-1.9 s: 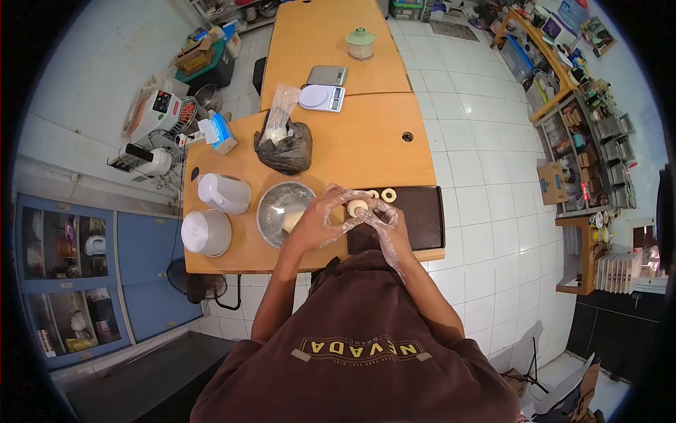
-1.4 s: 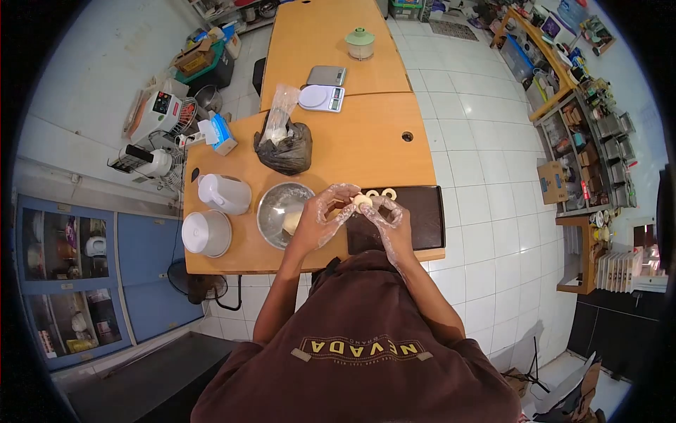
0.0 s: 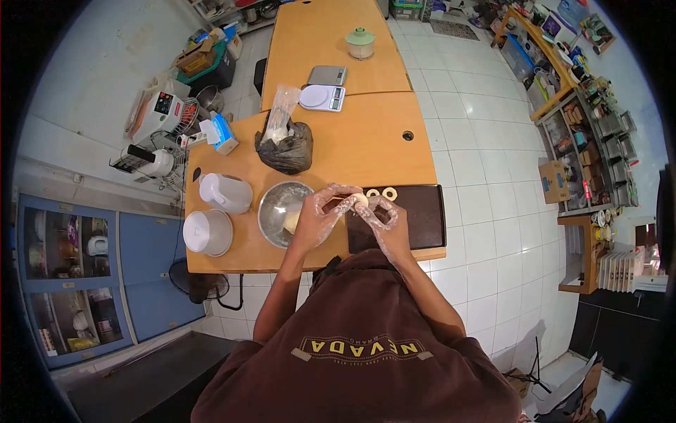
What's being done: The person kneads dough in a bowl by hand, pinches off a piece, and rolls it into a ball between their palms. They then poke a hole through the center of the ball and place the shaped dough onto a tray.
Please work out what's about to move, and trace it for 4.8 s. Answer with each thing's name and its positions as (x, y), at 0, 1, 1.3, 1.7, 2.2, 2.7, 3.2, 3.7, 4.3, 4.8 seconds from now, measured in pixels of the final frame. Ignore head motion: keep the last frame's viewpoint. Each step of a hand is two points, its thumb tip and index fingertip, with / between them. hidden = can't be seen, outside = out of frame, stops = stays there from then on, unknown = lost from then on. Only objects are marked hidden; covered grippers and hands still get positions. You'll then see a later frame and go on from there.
small round piece of pale dough: (359, 201) (362, 205) (360, 206) (348, 210) (320, 213) (269, 209) (240, 205) (230, 208) (227, 218) (229, 218)
left hand: (353, 204)/(357, 192) (360, 217)/(365, 197) (356, 220)/(360, 193) (345, 227)/(349, 200) (314, 232)/(321, 204) (266, 222)/(268, 195) (239, 218)/(240, 191) (227, 224)/(230, 201) (219, 226)/(224, 208) (222, 230)/(227, 207)
right hand: (360, 208)/(359, 205) (364, 208)/(362, 209) (361, 212)/(359, 207) (350, 216)/(348, 216) (321, 220)/(320, 218) (271, 212)/(270, 211) (241, 208)/(243, 205) (228, 213)/(232, 209) (228, 223)/(232, 217) (231, 224)/(236, 217)

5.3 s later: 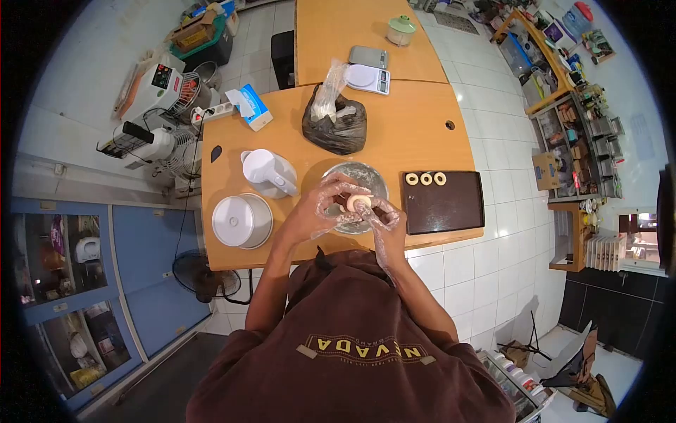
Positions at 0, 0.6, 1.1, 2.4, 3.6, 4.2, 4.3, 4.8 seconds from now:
small round piece of pale dough: (359, 203) (345, 203) (349, 205) (347, 212) (348, 213) (354, 215) (355, 216) (359, 214)
left hand: (351, 218)/(364, 192) (341, 213)/(344, 184) (345, 214)/(350, 186) (341, 218)/(347, 199) (341, 224)/(346, 203) (347, 222)/(354, 204) (348, 222)/(355, 203) (354, 219)/(362, 203)
right hand: (359, 208)/(358, 201) (350, 210)/(350, 204) (352, 212)/(351, 207) (349, 220)/(350, 212) (349, 220)/(350, 218) (354, 223)/(354, 221) (354, 223)/(355, 222) (360, 221)/(360, 219)

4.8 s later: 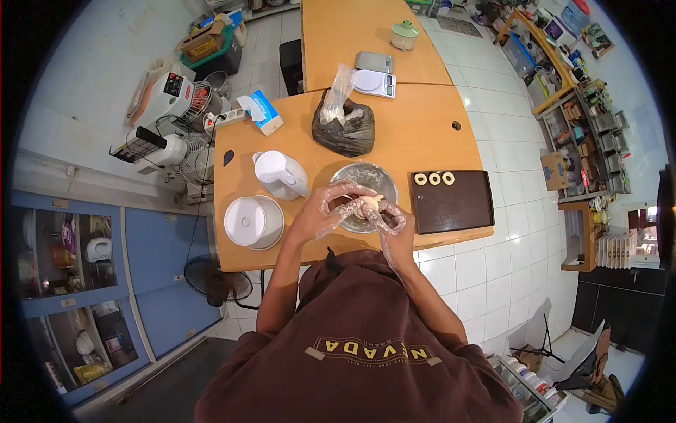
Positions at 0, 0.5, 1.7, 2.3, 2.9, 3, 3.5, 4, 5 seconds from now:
small round piece of pale dough: (367, 205) (372, 204) (362, 196) (355, 197) (359, 192) (360, 190) (361, 191) (361, 193) (359, 198)
left hand: (361, 208)/(369, 194) (364, 213)/(372, 192) (356, 208)/(364, 187) (353, 205)/(361, 189) (350, 202)/(362, 177) (355, 203)/(367, 180) (355, 203)/(362, 180) stops
right hand: (367, 212)/(368, 210) (373, 210)/(372, 206) (361, 202)/(362, 197) (358, 198)/(359, 195) (360, 196)/(363, 192) (362, 196)/(365, 192) (362, 199)/(366, 192) (361, 199)/(364, 191) (362, 207)/(362, 199)

